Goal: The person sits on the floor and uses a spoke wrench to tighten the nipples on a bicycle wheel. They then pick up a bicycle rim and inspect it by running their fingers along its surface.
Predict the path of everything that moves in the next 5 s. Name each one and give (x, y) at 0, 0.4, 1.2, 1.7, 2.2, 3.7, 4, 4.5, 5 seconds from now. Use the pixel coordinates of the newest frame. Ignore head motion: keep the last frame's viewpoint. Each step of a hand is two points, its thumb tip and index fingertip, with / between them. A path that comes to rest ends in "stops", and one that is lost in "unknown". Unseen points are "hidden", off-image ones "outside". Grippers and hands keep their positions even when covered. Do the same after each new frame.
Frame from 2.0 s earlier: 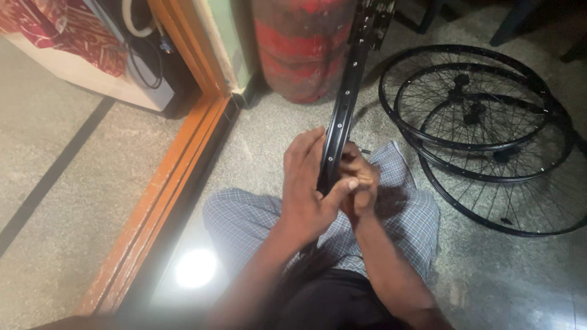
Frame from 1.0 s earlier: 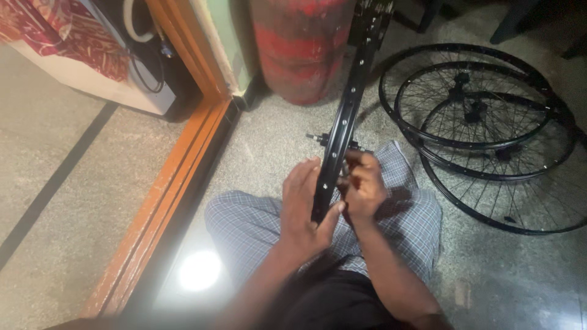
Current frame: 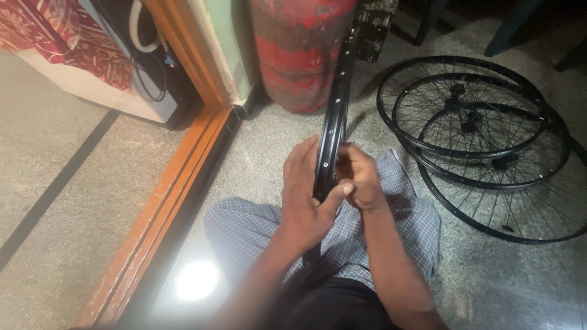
black spoked bicycle wheel: (330, 138) (326, 139) (337, 134) (355, 140) (345, 133) (344, 132) (355, 134) (350, 136) (349, 140)
small metal spoke wrench: (336, 165) (332, 165) (345, 173) (353, 179) hidden hidden hidden (358, 150) (356, 161)
left hand: (349, 186)/(319, 142) (344, 184)/(313, 140) (355, 181)/(326, 135) (353, 198)/(345, 155) (355, 180)/(334, 129) (360, 180)/(333, 131) (366, 187)/(336, 132) (357, 189)/(334, 146) (365, 185)/(334, 139)
right hand: (335, 175)/(332, 161) (327, 168)/(323, 149) (348, 165)/(343, 163) (348, 181)/(354, 164) (348, 161)/(343, 155) (349, 167)/(335, 141) (352, 157)/(347, 132) (359, 149)/(361, 138) (352, 170)/(350, 162)

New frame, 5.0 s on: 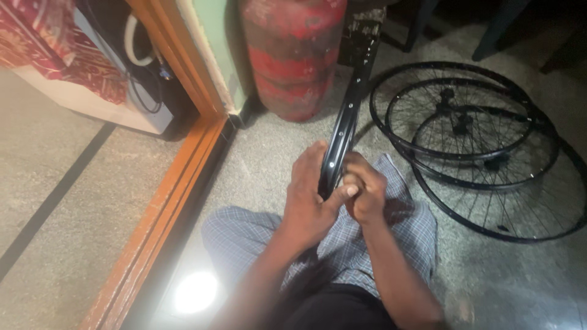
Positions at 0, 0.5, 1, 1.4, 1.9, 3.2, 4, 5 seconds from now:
black spoked bicycle wheel: (338, 144) (339, 140) (329, 137) (334, 139) (334, 139) (338, 142) stops
small metal spoke wrench: (347, 165) (344, 176) (343, 175) (341, 174) (340, 173) hidden hidden hidden
left hand: (355, 189)/(324, 143) (356, 190)/(327, 144) (350, 189)/(318, 144) (351, 190)/(320, 146) (348, 195)/(318, 148) (355, 203)/(319, 155) (352, 201)/(319, 155) (350, 198)/(317, 153)
right hand: (343, 174)/(341, 166) (346, 178)/(346, 164) (345, 175)/(341, 170) (324, 174)/(320, 159) (339, 169)/(344, 164) (344, 161)/(332, 161) (341, 168)/(335, 162) (335, 185)/(336, 168)

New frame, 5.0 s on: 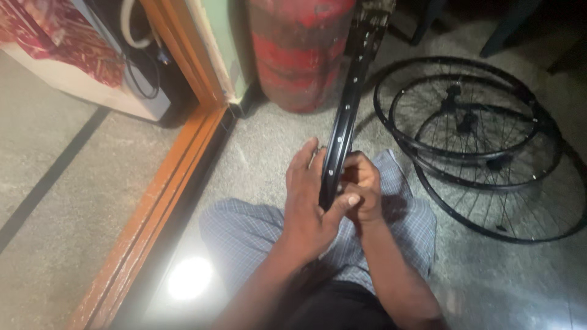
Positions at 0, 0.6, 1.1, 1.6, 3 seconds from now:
small metal spoke wrench: hidden (350, 162) (345, 175) (340, 188) (348, 179)
left hand: (354, 198)/(321, 151) (339, 202)/(320, 161) (351, 196)/(321, 150) (354, 200)/(323, 154) (362, 202)/(329, 154)
right hand: (337, 182)/(339, 165) (343, 163)/(350, 156) (346, 182)/(341, 172) (336, 186)/(337, 170) (342, 184)/(345, 167)

